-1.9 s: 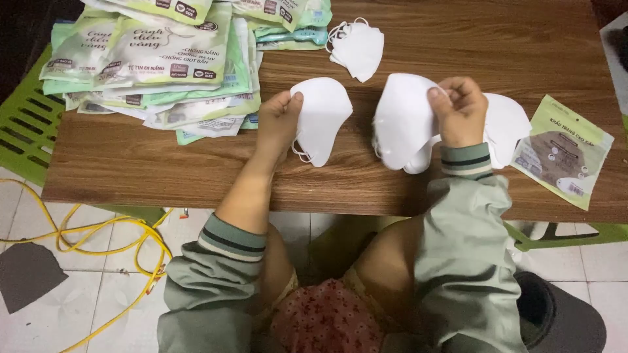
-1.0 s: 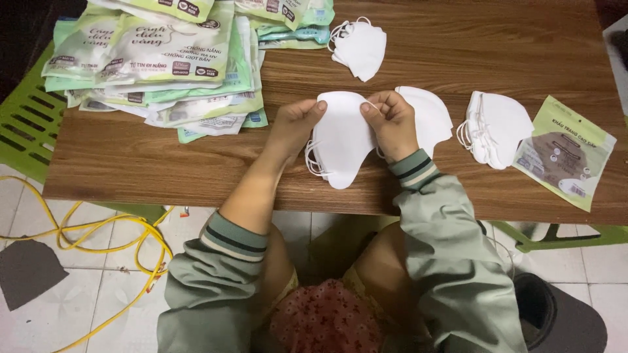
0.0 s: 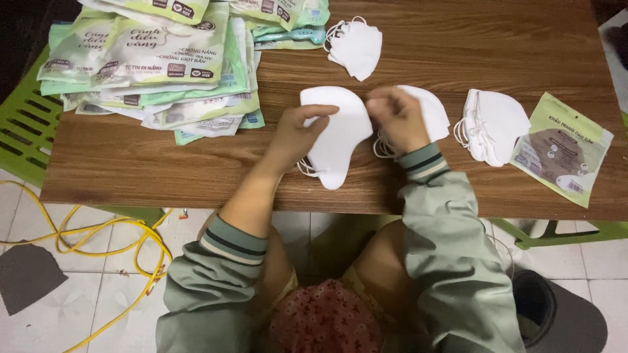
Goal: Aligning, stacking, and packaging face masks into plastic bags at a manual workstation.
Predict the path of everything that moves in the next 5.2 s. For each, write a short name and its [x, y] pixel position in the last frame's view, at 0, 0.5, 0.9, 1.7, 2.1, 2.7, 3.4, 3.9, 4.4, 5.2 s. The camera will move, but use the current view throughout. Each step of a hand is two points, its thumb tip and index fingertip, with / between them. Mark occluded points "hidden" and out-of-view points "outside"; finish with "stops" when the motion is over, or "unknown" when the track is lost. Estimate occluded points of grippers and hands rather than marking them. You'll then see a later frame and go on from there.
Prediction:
stack of white face masks: [336, 132] [329, 125] [330, 125] [324, 125] [317, 138] [330, 128] [329, 128] [325, 128] [335, 138] [331, 128]
white face mask: hidden [413, 120] [413, 120] [408, 113] [358, 133] hidden hidden hidden hidden hidden
white face mask: hidden hidden hidden hidden hidden [408, 122] [412, 122] [376, 125] [346, 134] hidden
left hand: [329, 122]/[338, 108] [318, 111]/[327, 99] [318, 112]/[328, 101] [318, 106]/[323, 100] [326, 97]/[331, 110] [314, 102]/[319, 110] [313, 101]/[317, 110] [318, 100]/[323, 108] [322, 103]/[332, 117] [315, 101]/[322, 110]
right hand: [369, 103]/[371, 94] [415, 114]/[441, 101] [414, 116]/[444, 104] [431, 85]/[439, 79] [377, 97]/[384, 93] [417, 105]/[428, 95] [430, 106]/[439, 98] [394, 94]/[396, 91] [365, 103]/[369, 102] [411, 98]/[422, 93]

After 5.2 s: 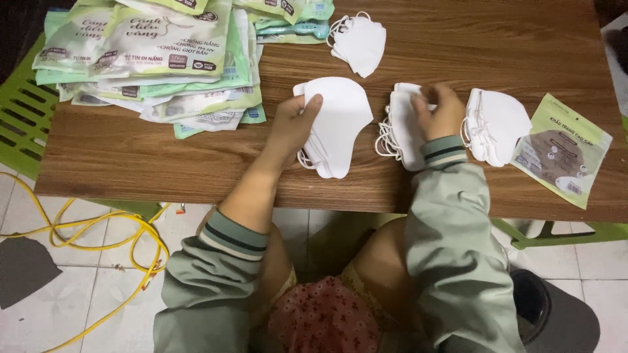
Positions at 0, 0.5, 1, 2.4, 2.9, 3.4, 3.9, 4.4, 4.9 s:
white face mask: [408, 122] [408, 122] [408, 122] [381, 113] [344, 130] [342, 131] [341, 132] [371, 122] hidden
left hand: [319, 96]/[324, 106] [316, 95]/[322, 102] [319, 101]/[321, 100] [318, 95]/[318, 93] [326, 102]/[329, 105] [323, 102]/[326, 105] [321, 97]/[324, 102] [316, 105]/[318, 81] [324, 103]/[327, 103]
right hand: [413, 96]/[424, 91] [414, 116]/[440, 102] [414, 114]/[442, 98] [411, 85]/[409, 83] [365, 105]/[364, 102] [349, 117]/[359, 96] [357, 114]/[364, 108] [390, 93]/[396, 86] [378, 95]/[383, 88]

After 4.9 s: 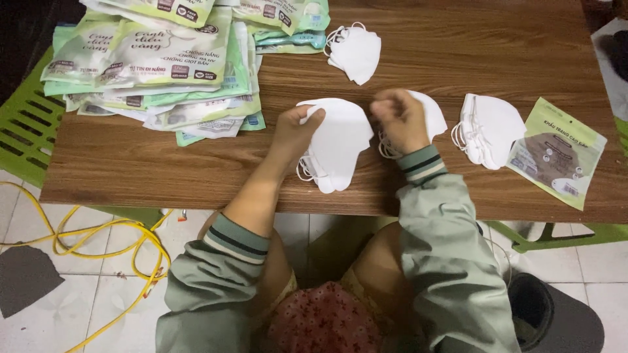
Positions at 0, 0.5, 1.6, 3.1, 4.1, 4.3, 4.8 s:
stack of white face masks: [336, 140] [334, 141] [326, 151] [334, 136] stops
white face mask: hidden [410, 123] [352, 134] hidden hidden hidden hidden
right hand: [373, 103]/[378, 96] [412, 124]/[440, 108] [370, 109]/[375, 108] [415, 110]/[432, 97] [416, 123]/[438, 107] [415, 121]/[438, 104] [420, 120]/[433, 105]

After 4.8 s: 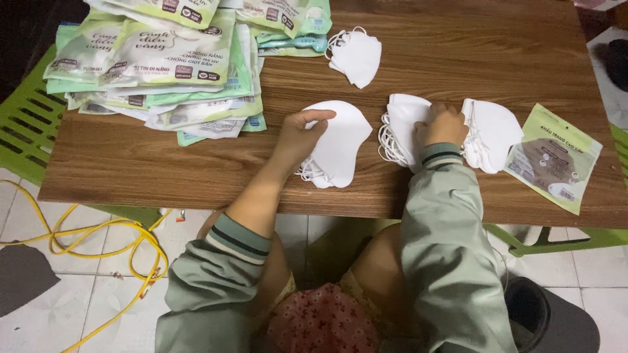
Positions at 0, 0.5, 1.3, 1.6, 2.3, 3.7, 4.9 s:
stack of white face masks: [335, 141] [334, 141] [327, 154] [334, 140] [334, 140] [321, 154] [323, 154]
white face mask: [408, 126] [410, 126] [352, 133] hidden hidden hidden hidden
white face mask: hidden hidden hidden [412, 125] [412, 125] [346, 142] hidden
left hand: [324, 123]/[333, 113] [325, 123]/[334, 113] [333, 108]/[335, 116] [323, 112]/[325, 119] [320, 112]/[319, 114] [304, 92]/[324, 112] [310, 119]/[311, 120]
right hand: [420, 125]/[433, 110] [421, 126]/[434, 121] [369, 114]/[373, 101] [349, 122]/[356, 105] [411, 126]/[436, 114] [362, 116]/[366, 116] [406, 127]/[442, 105]

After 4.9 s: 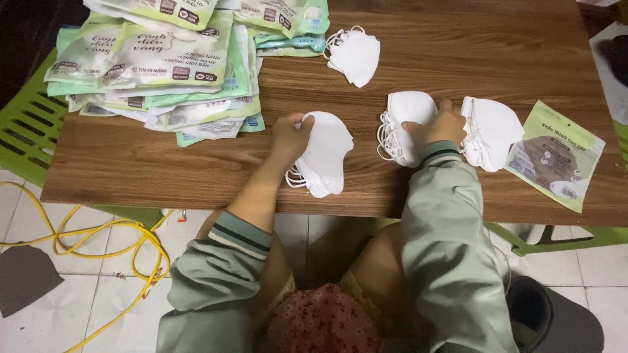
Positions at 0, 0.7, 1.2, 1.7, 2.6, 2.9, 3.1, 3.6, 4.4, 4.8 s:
stack of white face masks: [323, 152] [326, 146] [331, 150] [334, 145] [330, 140] [330, 142] [327, 142] [321, 157] [326, 148] [322, 149]
white face mask: [410, 122] [376, 128] [344, 138] hidden hidden hidden hidden hidden hidden hidden
white face mask: hidden hidden hidden [415, 122] [415, 122] [415, 122] [417, 119] [349, 131] hidden hidden
left hand: [310, 117]/[310, 118] [316, 109]/[322, 107] [318, 108]/[325, 110] [318, 110]/[321, 96] [313, 116]/[321, 102] [313, 118]/[323, 105] [313, 116]/[322, 106] [327, 107]/[328, 108] [314, 114]/[314, 116] [306, 117]/[305, 117]
right hand: [406, 124]/[442, 102] [396, 100]/[399, 96] [360, 112]/[364, 109] [354, 113]/[356, 98] [411, 123]/[440, 107] [426, 119]/[443, 104] [435, 100]/[445, 98] [371, 106]/[373, 104] [410, 125]/[439, 109] [410, 123]/[442, 103]

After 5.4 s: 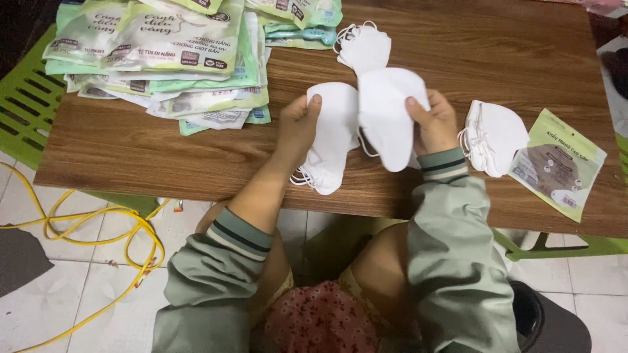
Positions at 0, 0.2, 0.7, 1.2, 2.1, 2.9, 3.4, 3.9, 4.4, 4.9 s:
stack of white face masks: [330, 135] [327, 147] [330, 145] [330, 133] [333, 134] [328, 151] [332, 138] [328, 137] [330, 131] [326, 147]
white face mask: [391, 114] [360, 122] [346, 125] hidden hidden hidden hidden hidden hidden hidden
white face mask: hidden hidden hidden [416, 124] [416, 124] [355, 132] hidden hidden hidden hidden
white face mask: hidden hidden hidden hidden hidden hidden [417, 122] [417, 122] [399, 111] [351, 125]
left hand: [312, 97]/[321, 96] [318, 96]/[327, 96] [324, 98]/[329, 97] [305, 93]/[296, 69] [311, 106]/[326, 92] [339, 98]/[339, 99] [318, 99]/[320, 99] [313, 96]/[313, 95] [307, 89]/[323, 93] [317, 90]/[333, 96]
right hand: [409, 94]/[415, 93] [380, 101]/[384, 103] [363, 108]/[367, 107] [414, 121]/[443, 110] [416, 127]/[444, 107] [374, 107]/[381, 103] [420, 112]/[440, 104] [417, 127]/[447, 107] [423, 88]/[426, 87] [372, 102]/[376, 101]

